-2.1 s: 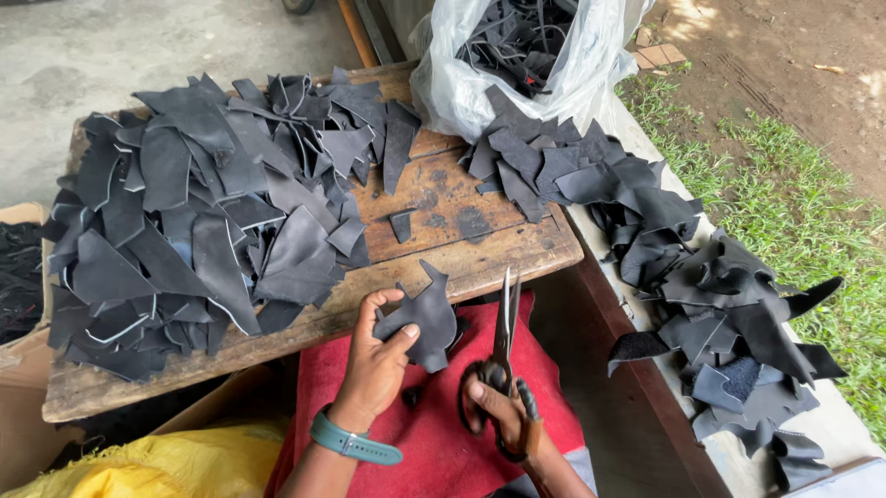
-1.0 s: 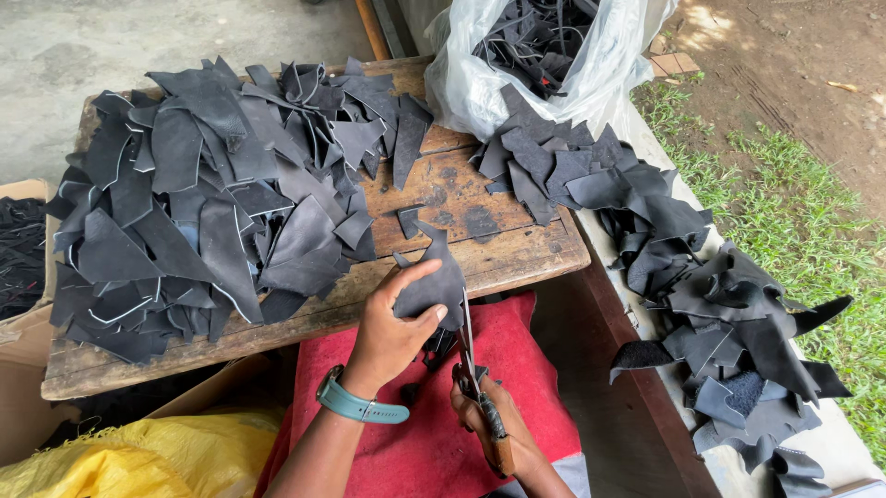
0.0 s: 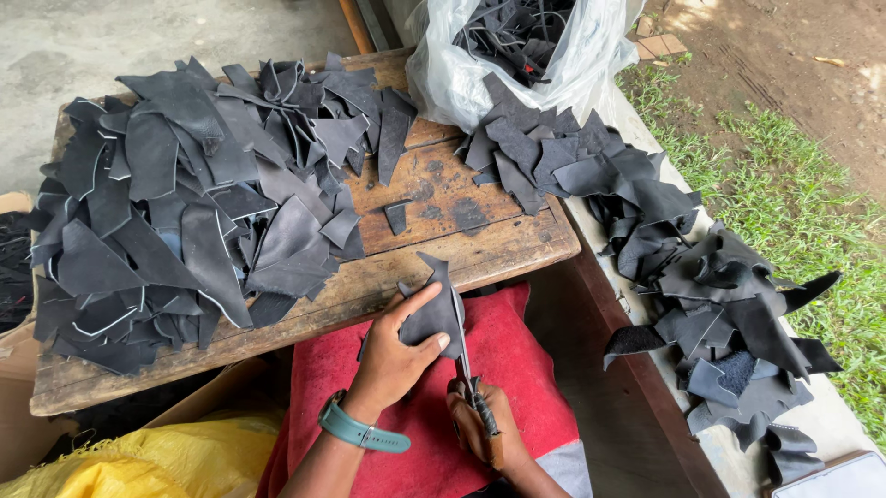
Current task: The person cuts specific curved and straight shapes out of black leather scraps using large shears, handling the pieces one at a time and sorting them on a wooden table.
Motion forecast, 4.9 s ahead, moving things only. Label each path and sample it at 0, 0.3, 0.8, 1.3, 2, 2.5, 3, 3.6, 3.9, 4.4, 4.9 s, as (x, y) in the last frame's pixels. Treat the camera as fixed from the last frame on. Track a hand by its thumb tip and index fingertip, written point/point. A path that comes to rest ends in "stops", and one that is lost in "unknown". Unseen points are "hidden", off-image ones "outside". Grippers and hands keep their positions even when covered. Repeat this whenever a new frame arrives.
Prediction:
large metal shears: (469, 383) (485, 377) (494, 374) (507, 362) (507, 353) (514, 353) (512, 359) (507, 351) (497, 356) (476, 369) (471, 381)
rounded black leather scrap with prongs: (432, 311) (455, 329) (468, 340) (347, 40) hidden hidden hidden hidden hidden hidden hidden
grey-black angular leather scrap: (514, 144) (514, 144) (514, 144) (514, 144) (514, 144) (514, 144) (510, 156) (419, 224) (417, 241) (403, 269) (388, 282)
left hand: (446, 338)/(440, 287) (462, 356)/(462, 302) (477, 367)/(481, 311) (346, 108)/(355, 54) (393, 216)/(405, 210) (513, 175)/(499, 181) (504, 187)/(497, 189) (416, 239)/(403, 212) (402, 259)/(406, 227) (397, 288)/(392, 237) (393, 307)/(388, 259)
right hand: (451, 396)/(458, 413) (465, 384)/(467, 408) (473, 383)/(474, 397) (490, 371)/(493, 395) (491, 362)/(496, 393) (496, 361)/(499, 390) (493, 364)/(495, 391) (488, 361)/(494, 386) (475, 365)/(482, 394) (456, 380)/(467, 404) (458, 408)/(449, 405)

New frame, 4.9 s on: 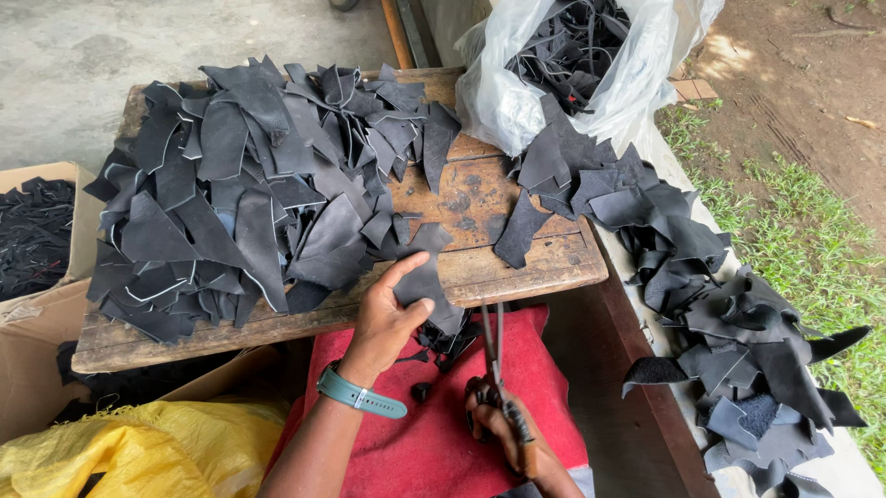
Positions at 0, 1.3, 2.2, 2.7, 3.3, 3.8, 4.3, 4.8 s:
large metal shears: (496, 387) (489, 390) (500, 389) (513, 382) (526, 370) (531, 359) (520, 363) (541, 353)
grey-black angular leather scrap: (426, 281) (460, 293) (480, 328) (496, 349) (395, 127) (395, 137) stops
narrow black leather strip: (521, 230) (521, 230) (521, 230) (521, 230) (521, 230) (519, 229) (451, 275) (477, 341)
left hand: (431, 305)/(430, 258) (469, 328)/(469, 275) (487, 345)/(492, 293) (508, 363)/(515, 307) (431, 142)/(403, 83) (506, 260)/(515, 226) (451, 298)/(453, 258) (461, 335)/(445, 280)
right hand: (481, 412)/(471, 409) (469, 402)/(476, 419) (478, 397)/(474, 404) (491, 385)/(489, 395) (510, 371)/(508, 395) (514, 366)/(512, 392) (501, 366)/(502, 395) (505, 365)/(502, 367)

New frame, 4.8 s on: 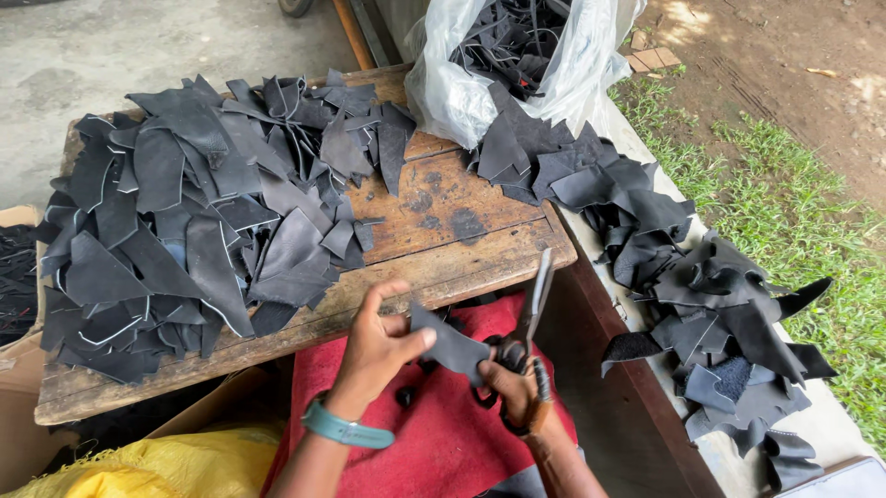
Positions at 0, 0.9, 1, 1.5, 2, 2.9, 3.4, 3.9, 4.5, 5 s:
large metal shears: (518, 347) (479, 393) (478, 391) (480, 391) (485, 391) (494, 373) (494, 372) (493, 366) (506, 357) (507, 365)
narrow black leather strip: (450, 344) (434, 278) (441, 280) (446, 286) (456, 294) (479, 338) (424, 225) hidden hidden hidden
pointed black leather scrap: (500, 148) (500, 148) (500, 148) (500, 148) (500, 148) (500, 148) (500, 148) (500, 148) (498, 157) (504, 166)
left hand: (432, 341)/(410, 288) (442, 298)/(436, 263) (448, 300)/(443, 267) (455, 310)/(449, 271) (464, 321)/(461, 283) (483, 346)/(482, 300) (433, 225)/(419, 177) (456, 183)/(448, 160) (476, 157)/(501, 140) (481, 196)/(516, 176)
right hand: (483, 364)/(482, 366) (467, 416)/(467, 421) (466, 409)/(464, 413) (470, 418)/(466, 412) (467, 402)/(474, 425) (474, 380)/(472, 394) (477, 377)/(484, 404) (478, 377)/(483, 402) (487, 376)/(492, 401) (488, 375)/(495, 403)

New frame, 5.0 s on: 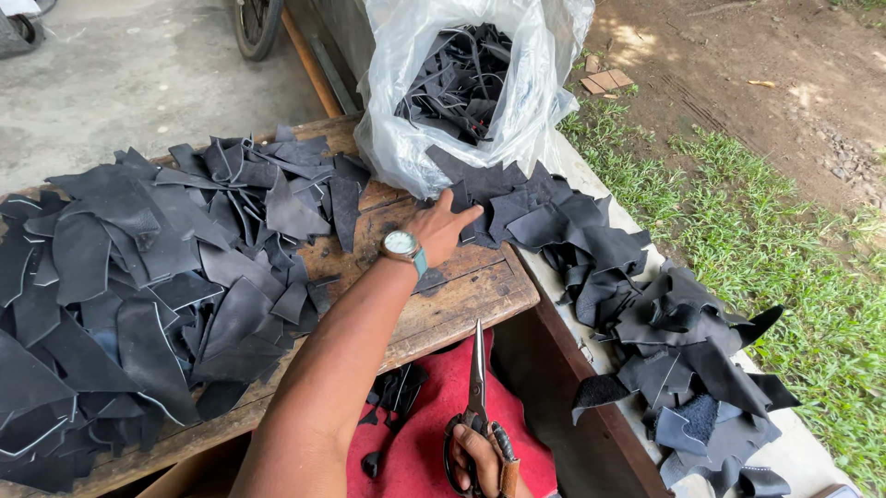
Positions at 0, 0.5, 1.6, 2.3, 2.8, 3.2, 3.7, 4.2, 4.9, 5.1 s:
large metal shears: (476, 415) (476, 407) (429, 437) (451, 430) (464, 418) (470, 413) (471, 413) (468, 412) (454, 426) (437, 439)
pointed black leather scrap: (462, 202) hidden (386, 338) (420, 362) (436, 375) (356, 210) (324, 171) stops
five-sided black leather scrap: hidden (463, 212) (439, 215) (439, 215) (439, 215) (439, 215) (448, 218) (408, 274) (378, 347) (382, 334)
left hand: (440, 235)/(475, 212) (431, 220)/(441, 216) (392, 368)/(387, 323) (430, 399)/(423, 349) (448, 411)/(442, 356) (373, 237)/(351, 187) (435, 216)/(413, 207) (398, 296)/(395, 286) (395, 386)/(394, 350) (395, 370)/(396, 338)
right hand: (457, 428)/(466, 457) (459, 425)/(460, 451) (409, 455)/(415, 462) (433, 442)/(434, 455) (442, 426)/(439, 444) (456, 419)/(459, 448) (456, 422)/(460, 449) (450, 420)/(456, 450) (436, 440)/(432, 458) (420, 467)/(420, 470)

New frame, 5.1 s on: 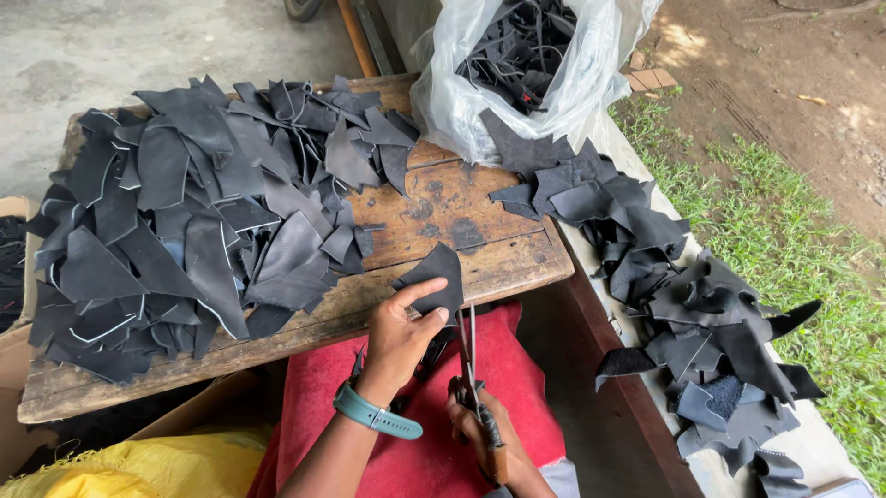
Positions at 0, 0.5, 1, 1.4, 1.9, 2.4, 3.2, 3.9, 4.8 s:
large metal shears: (469, 387) (474, 383) (481, 380) (486, 377) (500, 365) stops
five-sided black leather scrap: (435, 279) (451, 290) (461, 300) (469, 322) (446, 263) (424, 133) (380, 123) stops
long tapered black leather scrap: (515, 145) (515, 145) (515, 145) (515, 145) (515, 145) (515, 145) (481, 194) (483, 210) (445, 274)
left hand: (442, 315)/(445, 287) (461, 322)/(461, 292) (469, 341)/(472, 311) (473, 357)/(476, 319) (444, 274)/(445, 239) (438, 146)/(434, 124) (445, 264)/(456, 261) (475, 219)/(467, 225) (432, 283)/(430, 261)
right hand: (453, 410)/(450, 414) (458, 392)/(460, 409) (462, 384)/(464, 401) (465, 382)/(463, 398) (484, 374)/(486, 401) (488, 372)/(489, 397) (482, 368)/(484, 397) (485, 372)/(486, 400) (482, 376)/(484, 403)

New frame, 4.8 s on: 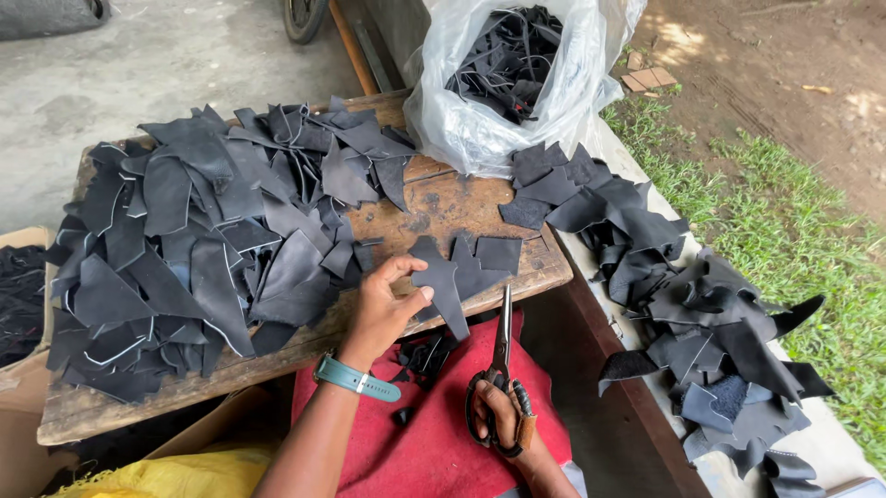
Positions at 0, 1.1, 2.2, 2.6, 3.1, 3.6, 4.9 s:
large metal shears: (498, 373) (488, 385) (491, 388) (493, 386) (494, 388) (492, 396) (509, 379)
long tapered black leather scrap: (439, 282) (468, 280) (464, 274) (462, 270) (469, 294) (470, 306) (448, 342)
left hand: (427, 291)/(425, 270) (474, 306)/(472, 273) (472, 304)/(469, 264) (474, 312)/(471, 259) (477, 330)/(475, 277) (472, 321)/(472, 279) (443, 339)/(473, 317)
right hand: (482, 382)/(486, 408) (471, 400)/(467, 407) (474, 404)/(472, 411) (481, 406)/(483, 416) (475, 397)/(480, 416) (472, 401)/(475, 418) (495, 404)/(496, 411)

